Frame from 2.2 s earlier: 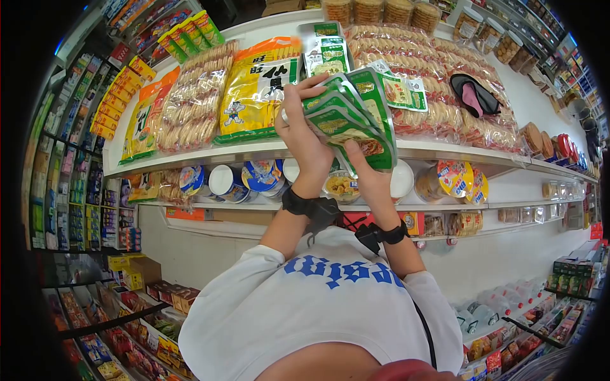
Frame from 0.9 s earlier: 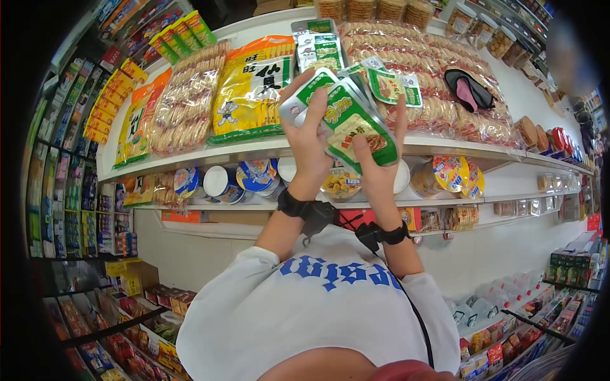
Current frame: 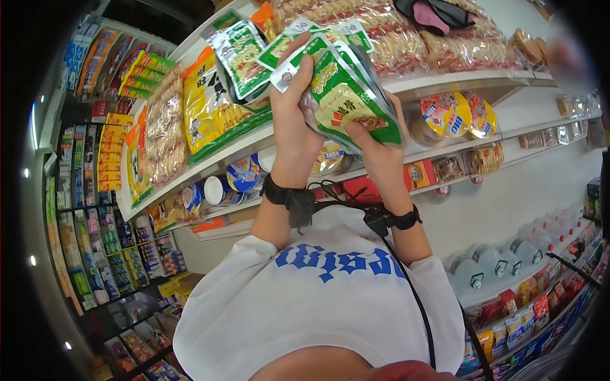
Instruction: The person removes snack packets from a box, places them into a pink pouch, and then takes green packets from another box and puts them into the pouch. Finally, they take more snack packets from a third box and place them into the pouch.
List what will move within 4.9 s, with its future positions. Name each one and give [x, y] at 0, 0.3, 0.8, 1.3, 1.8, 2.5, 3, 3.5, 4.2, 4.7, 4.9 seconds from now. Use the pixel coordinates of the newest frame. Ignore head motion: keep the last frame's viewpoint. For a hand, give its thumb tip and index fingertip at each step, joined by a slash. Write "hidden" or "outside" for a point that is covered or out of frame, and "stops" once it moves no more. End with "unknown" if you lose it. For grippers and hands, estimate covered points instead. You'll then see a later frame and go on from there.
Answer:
stack of green snack packets: [341, 95] [378, 94] [400, 71] [398, 62] [397, 63] [271, 53] [236, 46] [221, 58] [223, 62] [225, 64] [230, 60]
small bunch of green snack packets: [319, 36] [319, 36] [329, 39] [305, 38] [312, 31] [228, 54] hidden hidden hidden hidden hidden
left hand: [307, 57]/[308, 37] [370, 58]/[368, 45] [339, 46]/[331, 18] [311, 43]/[284, 14] [317, 38]/[298, 30] [235, 56]/[206, 47] [215, 59]/[213, 45] [229, 59]/[211, 47] [228, 61]/[190, 55] [234, 52]/[179, 43] [238, 52]/[206, 34]
right hand: [343, 127]/[369, 87] [380, 111]/[389, 91] [404, 86]/[413, 75] [406, 77]/[417, 69] [402, 79]/[411, 70] [279, 66]/[293, 50] [239, 56]/[259, 36] [232, 75]/[244, 54] [248, 71]/[257, 39] [241, 96]/[248, 50] [246, 93]/[243, 55]

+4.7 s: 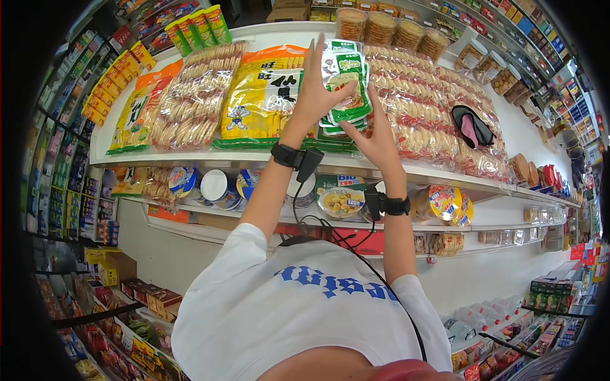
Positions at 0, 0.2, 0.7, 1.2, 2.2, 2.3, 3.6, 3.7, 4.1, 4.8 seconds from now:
left hand: [354, 83]/[321, 37] [355, 85]/[341, 48] [352, 81]/[337, 47] [353, 78]/[303, 32] [357, 90]/[336, 50] [357, 74]/[340, 47] [360, 75]/[335, 39] [358, 74]/[333, 42] [358, 74]/[333, 44] [352, 71]/[323, 53]
right hand: [343, 122]/[364, 90] [340, 120]/[359, 91] [338, 115]/[374, 80] [332, 114]/[366, 76] [343, 116]/[359, 97] [342, 116]/[360, 96] [345, 113]/[370, 91] [345, 116]/[368, 91] [341, 113]/[370, 80] [334, 113]/[359, 81]

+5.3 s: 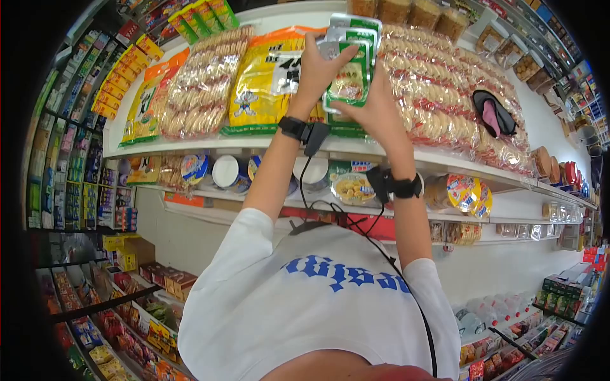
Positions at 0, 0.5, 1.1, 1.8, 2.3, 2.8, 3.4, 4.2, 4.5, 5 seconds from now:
left hand: [361, 52]/[328, 36] [351, 60]/[348, 49] [356, 72]/[335, 42] [355, 76]/[330, 42] [359, 78]/[334, 40] [359, 80]/[316, 26] [356, 90]/[308, 44] [353, 94]/[312, 53] [359, 82]/[318, 43] [362, 78]/[319, 37]
right hand: [335, 104]/[378, 60] [338, 105]/[370, 63] [361, 105]/[373, 71] [355, 100]/[370, 62] [358, 95]/[371, 70] [363, 43]/[364, 28] [344, 44]/[347, 14] [378, 69]/[390, 50] [386, 50]/[379, 35] [384, 50]/[372, 40]

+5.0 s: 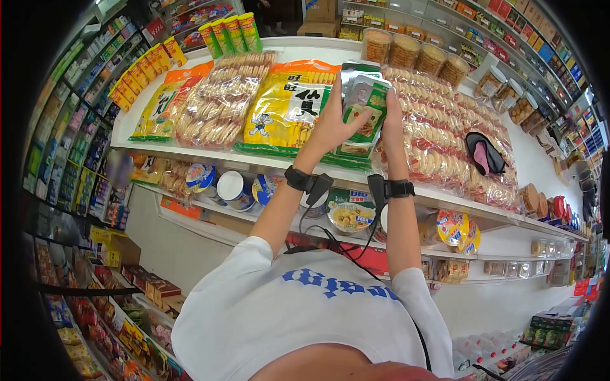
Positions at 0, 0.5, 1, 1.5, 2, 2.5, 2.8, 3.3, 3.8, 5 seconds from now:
stack of green snack packets: [364, 108] [362, 109] [364, 109] [398, 122] [434, 251] [449, 366] outside outside outside outside
green display box with packets: [356, 146] [356, 146] [356, 146] [387, 135] [445, 215] [467, 355] outside outside outside outside
left hand: [370, 115]/[338, 74] [356, 128]/[328, 96] [340, 116]/[313, 97] [389, 132]/[374, 108] [421, 269]/[423, 230] [436, 368]/[449, 353] outside outside outside outside
right hand: [391, 92]/[382, 82] [393, 102]/[383, 93] [399, 123]/[397, 111] [424, 143]/[409, 124] [443, 274]/[449, 255] outside/[443, 379] outside outside outside [461, 378]/outside

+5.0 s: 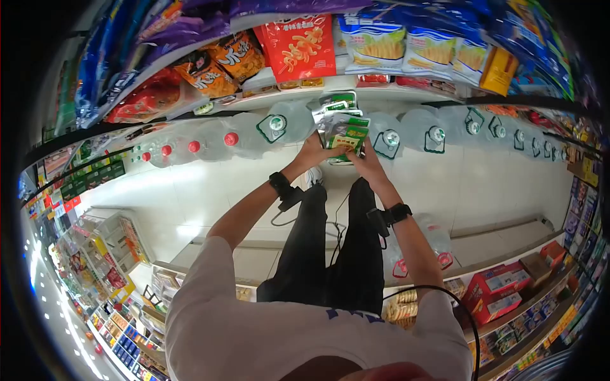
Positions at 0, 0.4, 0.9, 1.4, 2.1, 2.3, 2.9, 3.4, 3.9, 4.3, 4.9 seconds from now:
stack of green snack packets: [344, 130] [345, 103] [342, 95] [340, 88] [333, 76] stops
green display box with packets: [339, 109] [341, 89] [340, 85] [336, 83] hidden hidden hidden hidden hidden hidden hidden
gold and white cardboard display box: [291, 84] [291, 84] [291, 84] [291, 84] [291, 84] [291, 84] [291, 84] [291, 84] [269, 75] [262, 82] [268, 83]
bunch of gold snack packets: hidden hidden hidden hidden hidden hidden hidden [246, 84] [257, 73] [249, 82] [254, 82]
left hand: [345, 149]/[340, 129] [345, 117]/[334, 101] [343, 106]/[329, 92] [336, 105]/[336, 100] [336, 95]/[332, 88] [337, 98]/[334, 90] [279, 158]/[282, 151] [237, 203]/[241, 196] [240, 206]/[243, 201] stops
right hand: [347, 151]/[357, 132] [346, 119]/[355, 103] [342, 105]/[355, 91] [350, 99]/[353, 92] [352, 97]/[352, 91] [350, 101]/[349, 95] [285, 123]/[285, 116] [250, 110]/[249, 93] [261, 101]/[268, 87] [253, 103]/[259, 103] [260, 99]/[263, 102]

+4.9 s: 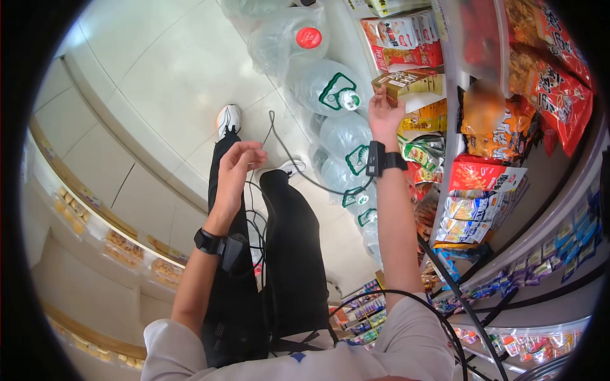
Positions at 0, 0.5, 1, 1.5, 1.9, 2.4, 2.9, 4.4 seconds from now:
gold and white cardboard display box: [408, 90] [389, 134] [456, 300] [422, 347] [366, 355] [347, 374] [356, 369] outside
bunch of gold snack packets: [419, 84] [397, 141] [459, 306] [425, 347] [369, 355] [348, 379] [353, 373] outside
left hand: [252, 151]/[260, 146] [290, 169]/[293, 160] [445, 323]/[446, 269] [428, 352]/[435, 330] [375, 359]/[375, 342] [350, 375]/[350, 365] [356, 368]/[351, 363] [336, 379]/[331, 379]
right hand: [400, 95]/[388, 89] [377, 159]/[366, 155] [430, 326]/[412, 319] [408, 368]/[407, 363] [359, 374]/[359, 372] [342, 378]/outside [350, 368]/[348, 370] outside

